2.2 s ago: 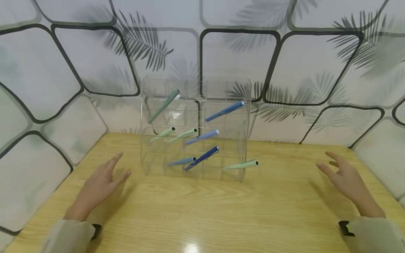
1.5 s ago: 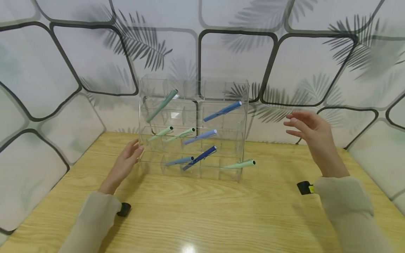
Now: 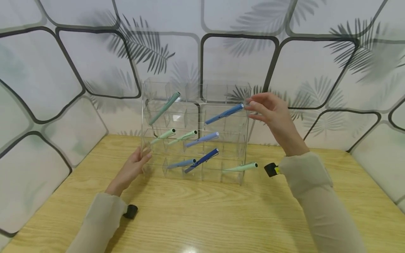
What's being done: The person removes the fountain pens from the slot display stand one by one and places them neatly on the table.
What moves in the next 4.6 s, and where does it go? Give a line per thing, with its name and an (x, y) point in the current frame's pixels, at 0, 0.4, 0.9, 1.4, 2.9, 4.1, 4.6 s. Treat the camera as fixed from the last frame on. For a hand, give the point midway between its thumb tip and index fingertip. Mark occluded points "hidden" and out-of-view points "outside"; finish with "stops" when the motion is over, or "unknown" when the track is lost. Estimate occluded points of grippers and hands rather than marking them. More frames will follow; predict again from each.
medium blue fountain pen: (225, 114) (225, 114) (225, 114) (226, 112) (260, 109) (283, 120) (284, 128)
right hand: (248, 101) (241, 103) (235, 104) (233, 106) (275, 104) (300, 107) (298, 113)

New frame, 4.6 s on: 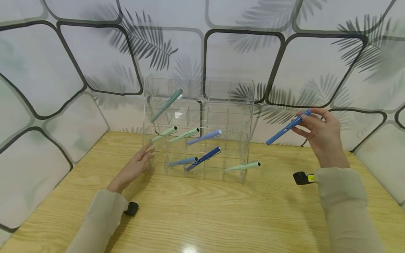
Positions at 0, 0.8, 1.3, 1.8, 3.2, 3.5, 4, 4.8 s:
medium blue fountain pen: (289, 127) (283, 140) (278, 146) (276, 151) (277, 171) (271, 172) stops
right hand: (303, 111) (291, 120) (282, 126) (280, 132) (274, 155) (276, 149) (278, 133) (266, 102)

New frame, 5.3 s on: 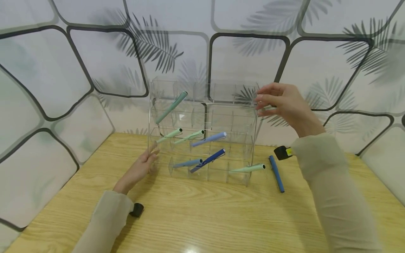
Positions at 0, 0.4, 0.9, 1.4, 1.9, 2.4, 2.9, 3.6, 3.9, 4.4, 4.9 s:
teal green fountain pen: (172, 108) (172, 108) (172, 108) (172, 108) (172, 108) (172, 108) (172, 108) (178, 102) (184, 99) (199, 95) (215, 97)
right hand: (256, 96) (240, 93) (224, 91) (210, 91) (192, 91) (187, 92) (179, 98) (187, 93) (196, 89) (213, 87) (230, 89)

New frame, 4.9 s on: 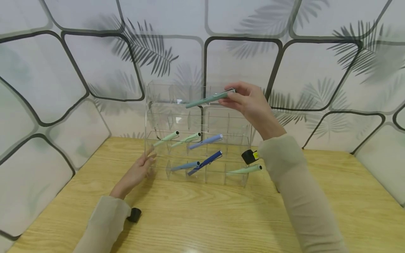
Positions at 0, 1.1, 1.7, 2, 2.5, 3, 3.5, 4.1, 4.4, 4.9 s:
teal green fountain pen: (211, 99) (237, 106) (254, 114) (262, 120) (277, 129) (292, 133) (296, 149) (297, 162) (292, 170) (285, 173)
right hand: (225, 91) (253, 99) (271, 109) (281, 116) (297, 126) (309, 124) (307, 134) (298, 145) (289, 151) (281, 157)

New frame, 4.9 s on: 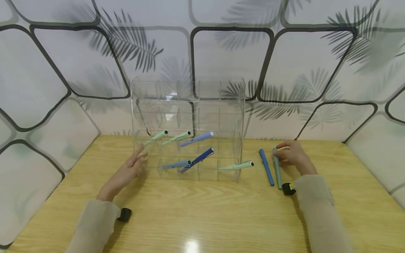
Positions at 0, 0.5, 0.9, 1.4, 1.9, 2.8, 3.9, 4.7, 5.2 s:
teal green fountain pen: (277, 168) (269, 172) stops
lavender blue fountain pen: (197, 139) (197, 139) (197, 139) (197, 139) (197, 139) (197, 139) (197, 139) (203, 134) (214, 129)
right hand: (274, 150) (275, 151) (275, 139) (267, 130) (250, 122) (219, 125) (205, 130) (209, 129) (223, 122)

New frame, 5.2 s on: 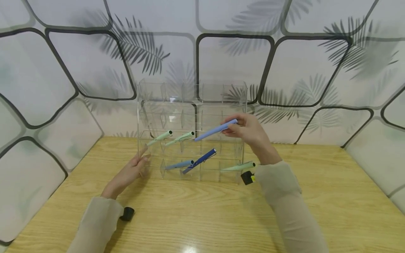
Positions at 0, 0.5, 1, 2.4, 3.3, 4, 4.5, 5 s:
lavender blue fountain pen: (216, 130) (225, 129) (235, 127) (279, 124) (288, 138) (287, 151) (285, 159) (281, 165)
right hand: (225, 123) (236, 121) (247, 119) (292, 113) (293, 122) (286, 134) (284, 141) (279, 149)

